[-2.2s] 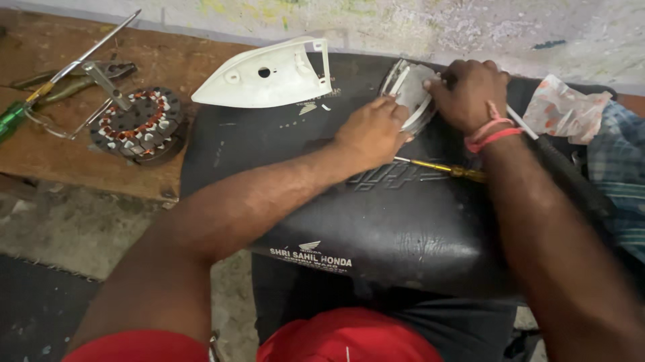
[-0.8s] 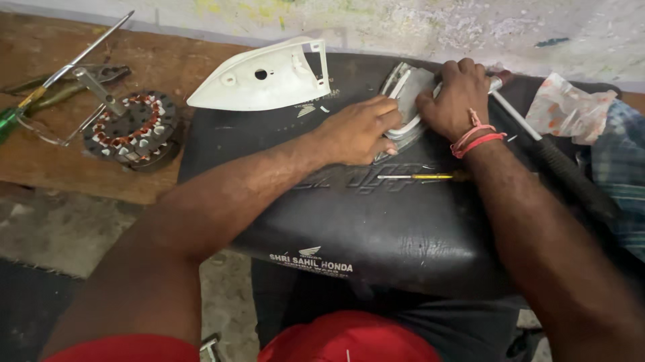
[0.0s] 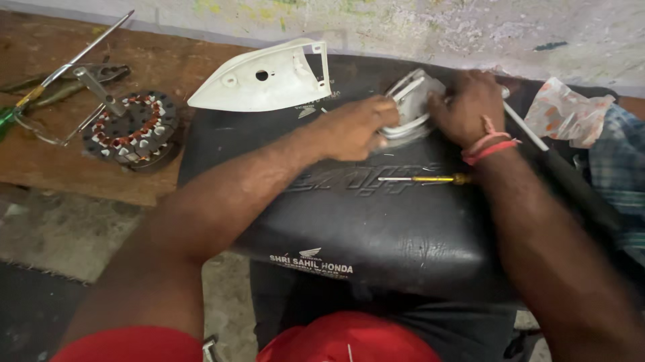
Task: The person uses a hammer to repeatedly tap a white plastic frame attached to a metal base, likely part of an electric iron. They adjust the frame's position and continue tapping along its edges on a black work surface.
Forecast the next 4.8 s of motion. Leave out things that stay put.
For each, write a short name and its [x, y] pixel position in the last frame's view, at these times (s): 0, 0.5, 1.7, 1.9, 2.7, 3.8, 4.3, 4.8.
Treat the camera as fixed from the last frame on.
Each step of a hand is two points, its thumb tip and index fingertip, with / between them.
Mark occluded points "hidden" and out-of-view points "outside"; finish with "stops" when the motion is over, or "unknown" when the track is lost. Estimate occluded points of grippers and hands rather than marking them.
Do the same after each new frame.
metal iron soleplate: [407, 111] [408, 116] [410, 114] [411, 114] [397, 125] stops
white U-shaped frame: [406, 107] [407, 110] [410, 108] [411, 108] [401, 116] stops
red-tipped hammer with black grip: [545, 150] [545, 150] [545, 150] [545, 150] [545, 150] [536, 136] [498, 147] [462, 155]
left hand: [385, 148]/[397, 128] [385, 137]/[388, 119] [397, 137]/[403, 112] [397, 138]/[401, 117] [377, 108]/[386, 90] [412, 133]/[392, 81] [411, 136]/[399, 76] [413, 129]/[398, 74]
right hand: [431, 98]/[451, 96] [429, 133]/[438, 115] [420, 133]/[425, 126] [421, 133]/[427, 128] [392, 154]/[400, 140] [515, 124]/[530, 119] [489, 95]/[478, 108] [450, 163]/[461, 127]

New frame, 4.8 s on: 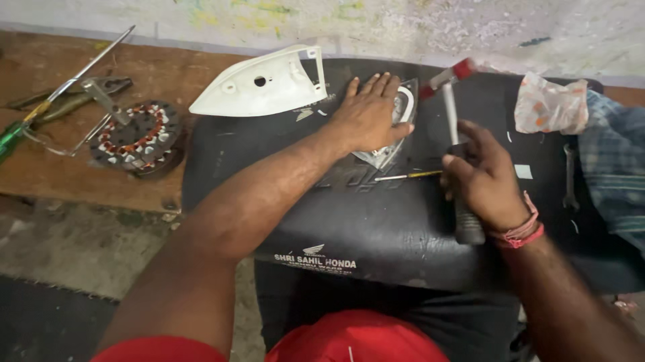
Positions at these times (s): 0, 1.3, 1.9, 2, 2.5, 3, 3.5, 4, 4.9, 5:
red-tipped hammer with black grip: [458, 151] [452, 147] [448, 145] [455, 138] [452, 143] [486, 141] [484, 148] [513, 136] [518, 134] [518, 134]
left hand: [408, 128]/[391, 76] [407, 128]/[388, 79] [406, 130]/[389, 79] [410, 128]/[389, 78] [407, 128]/[389, 77] [410, 130]/[385, 85] [398, 117]/[401, 83] [392, 98]/[386, 92] [391, 102]/[382, 93] [390, 103]/[380, 91]
right hand: [446, 160]/[455, 124] [446, 155]/[450, 127] [442, 157]/[444, 125] [444, 154]/[450, 119] [445, 161]/[453, 124] [477, 154]/[486, 115] [482, 161]/[487, 127] [499, 153]/[509, 122] [407, 100]/[411, 95] [405, 99]/[412, 94]

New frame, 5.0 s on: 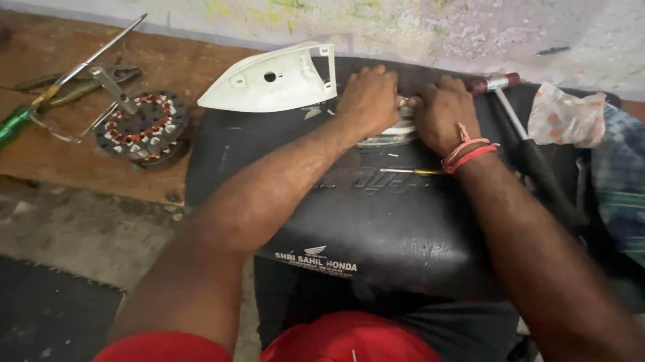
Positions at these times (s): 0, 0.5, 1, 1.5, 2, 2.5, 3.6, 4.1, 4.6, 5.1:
red-tipped hammer with black grip: [529, 143] [529, 143] [528, 143] [525, 139] [469, 130] [467, 106] [490, 146] [482, 150] [484, 154] [489, 152]
left hand: [400, 105]/[390, 93] [404, 100]/[388, 93] [403, 86]/[403, 54] [404, 144]/[385, 90] [384, 144]/[377, 86] [388, 139]/[373, 79] [415, 138]/[417, 91] [414, 139]/[415, 97] [415, 138]/[415, 98] [416, 136]/[416, 104]
right hand: [415, 102]/[422, 97] [418, 104]/[425, 98] [481, 87]/[505, 90] [507, 120]/[519, 115] [449, 117]/[442, 84] [444, 79]/[437, 49] [479, 134]/[483, 95] [480, 138]/[467, 104] [476, 142]/[476, 111] [482, 146]/[485, 109]

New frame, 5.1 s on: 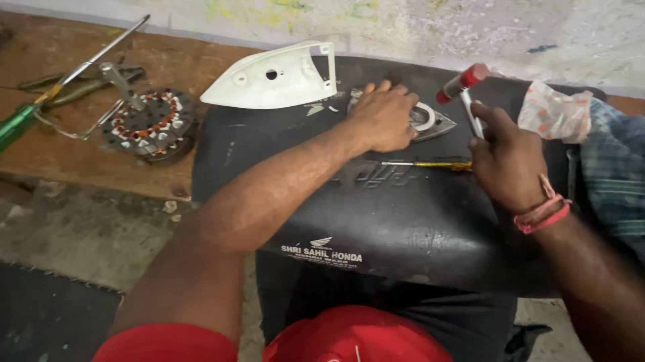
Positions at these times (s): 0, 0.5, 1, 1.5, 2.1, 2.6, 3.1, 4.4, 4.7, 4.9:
white U-shaped frame: [398, 114] [399, 114] [400, 115] [399, 115] [395, 116] [395, 113] [397, 107] [417, 123] [402, 109] [394, 109]
red-tipped hammer with black grip: [484, 147] [490, 148] [523, 128] stops
left hand: [412, 134]/[412, 103] [411, 136]/[413, 105] [392, 144]/[397, 97] [369, 129]/[391, 95] [347, 121]/[366, 98] [348, 124]/[358, 117] [379, 103]/[381, 94] [399, 122]/[396, 115] [387, 100]/[384, 95] [386, 95]/[383, 87]
right hand: [476, 142]/[478, 106] [482, 146]/[486, 115] [508, 114]/[514, 102] [416, 145]/[429, 97] [417, 145]/[427, 104] [410, 154]/[424, 105] [427, 123]/[431, 109] [433, 112]/[452, 111] [440, 115]/[445, 109] [435, 123]/[437, 112]

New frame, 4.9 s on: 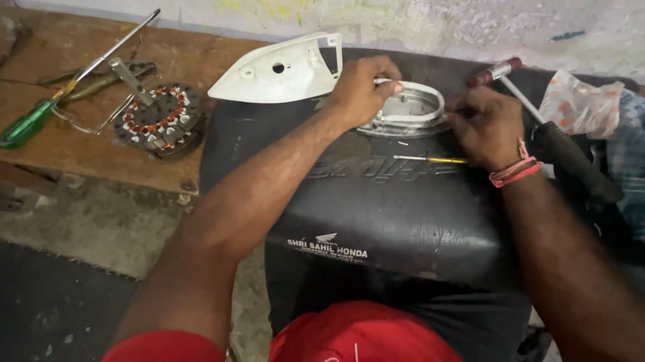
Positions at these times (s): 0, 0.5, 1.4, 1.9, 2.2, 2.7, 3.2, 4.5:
left hand: [399, 87]/[396, 79] [398, 96]/[396, 87] [417, 121]/[398, 91] [412, 132]/[407, 100] [388, 148]/[392, 87] [393, 133]/[393, 92] [394, 137]/[401, 75] [372, 131]/[376, 99]
right hand: [450, 116]/[452, 105] [439, 133]/[447, 104] [435, 128]/[443, 116] [425, 140]/[439, 111] [420, 142]/[439, 110] [419, 143]/[439, 96] [418, 140]/[438, 95] [411, 132]/[430, 95]

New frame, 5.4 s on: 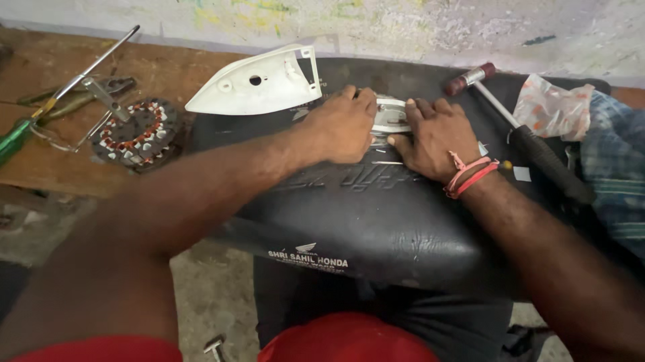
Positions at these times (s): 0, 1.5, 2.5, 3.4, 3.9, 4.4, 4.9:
red-tipped hammer with black grip: [519, 128] [519, 128] [516, 129] [495, 139] [487, 143] [486, 150] [477, 121]
left hand: [369, 140]/[366, 107] [391, 130]/[394, 97] [410, 132]/[413, 102] [415, 149]/[411, 108] [415, 147]/[412, 104] [418, 146]/[415, 100] [453, 164]/[446, 115]
right hand: [393, 141]/[411, 100] [411, 147]/[422, 111] [506, 125]/[508, 102] [486, 140]/[478, 113] [484, 142]/[480, 114] [479, 150]/[476, 119] [468, 128]/[458, 88]

